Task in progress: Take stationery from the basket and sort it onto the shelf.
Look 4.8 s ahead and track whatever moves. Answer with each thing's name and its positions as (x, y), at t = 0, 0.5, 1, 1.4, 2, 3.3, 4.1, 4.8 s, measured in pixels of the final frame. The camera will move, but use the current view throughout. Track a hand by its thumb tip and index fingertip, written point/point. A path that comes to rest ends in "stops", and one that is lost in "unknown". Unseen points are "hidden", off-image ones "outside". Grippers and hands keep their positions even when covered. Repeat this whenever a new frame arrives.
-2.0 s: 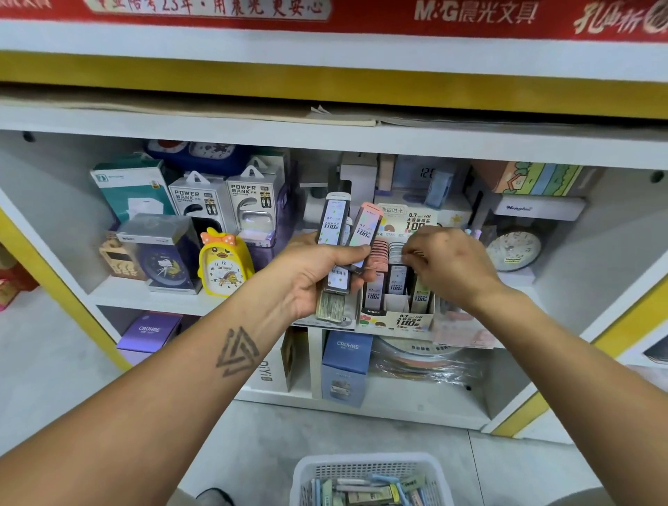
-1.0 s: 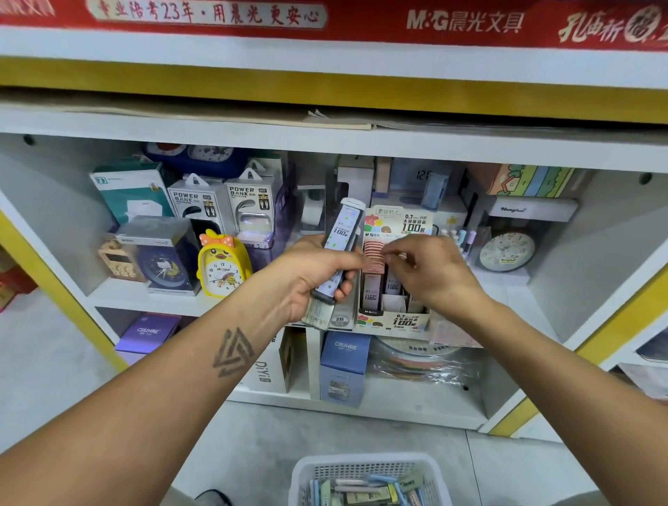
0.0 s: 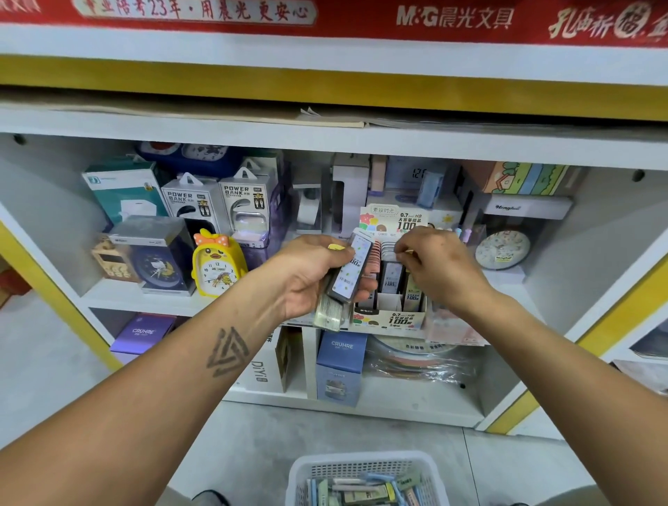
pale blue pencil lead case: (351, 266) (387, 252) (391, 282) (389, 289) stops
yellow pencil lead case: (333, 297) (336, 286) (338, 286) (366, 282) (422, 277) hidden hidden hidden
left hand: (355, 259)/(360, 256) (358, 247)/(365, 253) (358, 252)/(359, 251) (377, 257)/(379, 241) (375, 279)/(391, 250) outside outside outside
right hand: (402, 254)/(401, 255) (411, 226)/(411, 219) (397, 263)/(397, 257) (395, 258)/(382, 239) (435, 252)/(430, 242) outside outside (427, 504)/(417, 495)

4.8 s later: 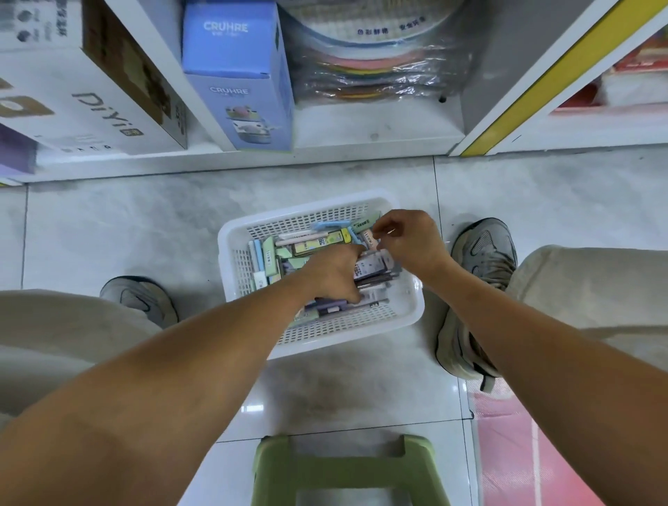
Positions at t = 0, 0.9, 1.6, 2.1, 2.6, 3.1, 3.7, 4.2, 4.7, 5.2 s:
purple pen: hidden hidden (300, 272) (127, 69) hidden outside hidden hidden hidden hidden
light blue pen: hidden hidden (266, 263) outside hidden hidden hidden hidden hidden hidden
bunch of lead cases and pens: (367, 267) (304, 215) (246, 190) hidden hidden hidden hidden hidden hidden hidden
left hand: (355, 300)/(359, 268) (332, 234)/(331, 224) (299, 213)/(296, 198) unknown
right hand: (385, 238)/(374, 231) (334, 277)/(321, 257) (375, 205)/(367, 197) unknown

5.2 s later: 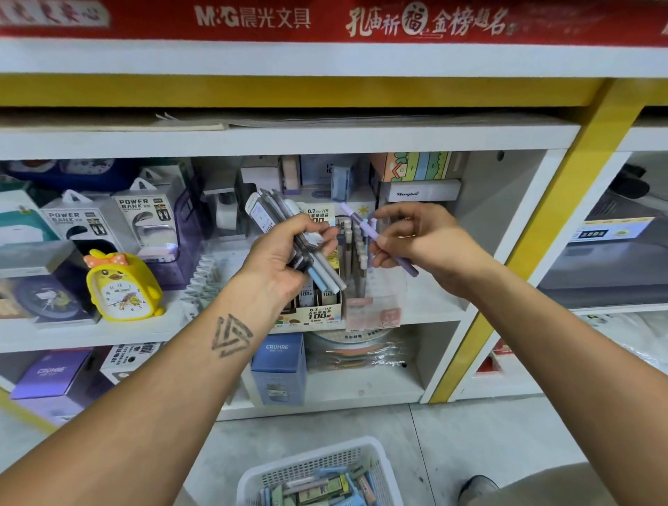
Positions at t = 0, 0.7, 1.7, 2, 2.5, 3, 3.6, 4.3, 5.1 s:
white eraser: hidden hidden (345, 251) (337, 247) (293, 248) (276, 241) (229, 263) (209, 244) hidden
light blue pen: (315, 274) (327, 290) (322, 306) (303, 307) (266, 300) (213, 301) (137, 319) (121, 320) (149, 321)
bunch of lead cases and pens: (288, 232) (304, 241) (320, 244) (302, 247) (253, 245) (194, 248) (114, 264) (97, 263) (133, 261)
left hand: (326, 233)/(321, 227) (339, 246)/(341, 239) (357, 263)/(361, 257) (336, 257)/(344, 256) (291, 251)/(292, 245) (231, 249)/(226, 248) (157, 268)/(155, 267) (142, 268)/(135, 268) (181, 247)/(179, 259)
right hand: (383, 247)/(378, 216) (384, 223)/(382, 219) (340, 221)/(343, 209) (341, 230)/(344, 219) (301, 256)/(285, 237) (282, 237)/(272, 222) (245, 254)/(234, 241) (222, 231)/(215, 227) (182, 206)/(184, 221)

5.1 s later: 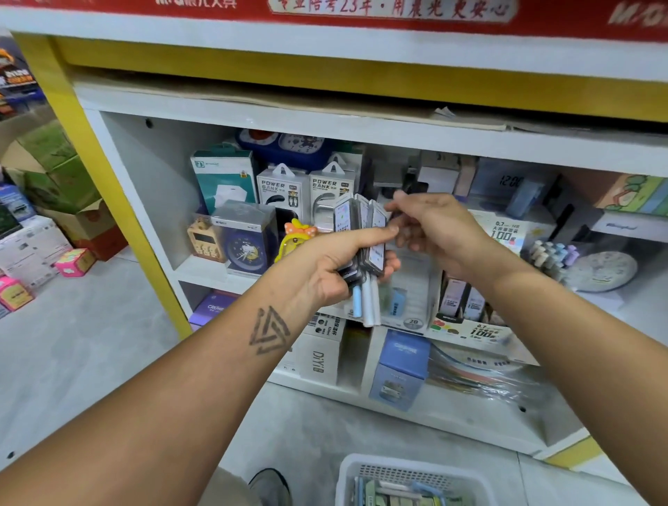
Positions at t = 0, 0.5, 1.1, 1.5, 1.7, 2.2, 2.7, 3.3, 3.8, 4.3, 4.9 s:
pale blue pencil lead case: (376, 238) (476, 259) (490, 294) hidden hidden hidden hidden hidden hidden hidden hidden
pale blue pencil lead case: hidden (461, 230) (467, 256) (481, 267) (490, 260) (487, 294) hidden hidden hidden hidden hidden
grey pen: hidden hidden (464, 313) (473, 325) (469, 321) (459, 307) (489, 313) (620, 301) (596, 287) (598, 299) (586, 310)
white pen: hidden hidden (456, 312) (463, 324) (459, 319) (451, 308) (479, 317) (530, 314) (534, 317) (527, 317) (521, 316)
light blue pen: (357, 297) (438, 313) (446, 310) (453, 320) (448, 321) (438, 317) (465, 324) (514, 325) (515, 324) (509, 325) (501, 324)
bunch of lead cases and pens: (355, 240) (435, 253) (440, 252) (452, 258) (445, 261) (430, 257) (467, 260) (504, 272) (505, 275) (498, 275) (492, 272)
left hand: (398, 237)/(397, 247) (481, 249)/(488, 267) (480, 250)/(484, 263) (493, 257)/(511, 275) (487, 261)/(496, 276) (472, 262)/(479, 273) (518, 270)/(521, 283) (556, 266)/(549, 281) (551, 286)/(551, 289) (544, 285)/(544, 288) (539, 283)/(541, 287)
right hand: (392, 198)/(385, 211) (500, 231)/(508, 233) (497, 273)/(498, 276) (501, 241)/(493, 243) (522, 243)/(521, 239) (501, 278)/(499, 267) (510, 249)/(501, 266) (649, 242)/(651, 239) (638, 254)/(635, 253) (624, 262)/(628, 264) (594, 282)/(600, 281)

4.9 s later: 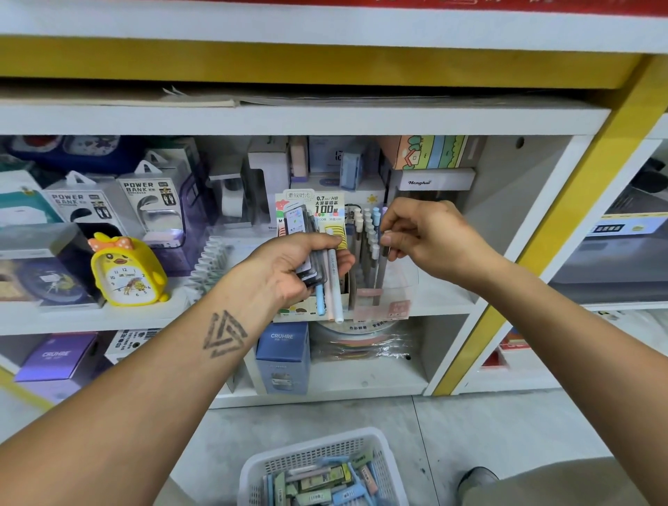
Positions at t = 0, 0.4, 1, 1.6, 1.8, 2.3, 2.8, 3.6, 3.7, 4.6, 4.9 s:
white pen: (335, 282) (335, 283) (342, 282) (400, 250) (398, 236) (392, 230) (391, 233) hidden hidden hidden hidden
pale pink pen: (328, 285) (328, 286) (334, 280) (328, 277) (332, 274) (346, 276) (345, 277) (343, 274) (345, 259) (354, 252) hidden
light blue pen: (319, 293) (320, 295) (326, 288) (314, 283) (322, 282) (328, 280) (327, 280) (324, 279) (321, 282) (313, 265) (321, 261)
left hand: (344, 247)/(346, 250) (345, 248)/(345, 251) (357, 248)/(358, 249) (344, 245)/(341, 248) (346, 249)/(341, 249) (355, 252)/(353, 250) (354, 252)/(353, 248) (359, 245)/(358, 244) (352, 243)/(353, 243) (333, 253)/(333, 251) (343, 252)/(340, 249)
right hand: (385, 236)/(386, 234) (384, 240)/(387, 239) (358, 226)/(354, 229) (412, 195)/(411, 190) (412, 204)/(411, 201) (412, 208)/(407, 208) (406, 214)/(399, 218) (358, 220)/(356, 222) (371, 211)/(366, 209) (356, 228)/(350, 224) (350, 213)/(348, 219)

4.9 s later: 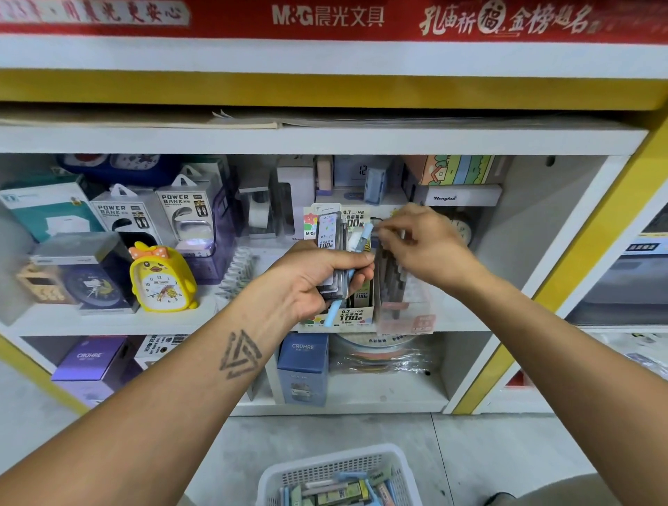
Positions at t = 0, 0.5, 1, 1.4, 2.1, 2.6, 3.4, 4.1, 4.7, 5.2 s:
light blue pen: (349, 274) (426, 251) (409, 247) (404, 247) hidden hidden hidden hidden hidden hidden
white eraser: (354, 241) (365, 249) (372, 251) (378, 253) (361, 257) (277, 258) (246, 241) (247, 243) hidden hidden
pale blue pencil lead case: hidden hidden hidden hidden hidden hidden (178, 254) (181, 252) (215, 244) (375, 242)
bunch of lead cases and pens: (331, 255) (334, 250) (338, 255) (342, 256) (283, 246) (186, 248) (170, 262) (170, 262) (197, 255) (306, 247)
left hand: (372, 266)/(369, 264) (374, 254)/(373, 255) (378, 257)/(377, 260) (378, 262)/(382, 263) (318, 243)/(317, 245) (210, 226)/(210, 234) (177, 241)/(197, 247) (180, 240)/(199, 248) (213, 240)/(233, 243) (306, 229)/(324, 238)
right hand: (379, 228)/(376, 234) (435, 194)/(435, 198) (413, 241)/(418, 239) (413, 240)/(405, 239) (366, 239)/(371, 234) (291, 243)/(280, 233) (257, 232)/(253, 230) (254, 236)/(253, 239) (233, 208)/(229, 216) (392, 209)/(387, 210)

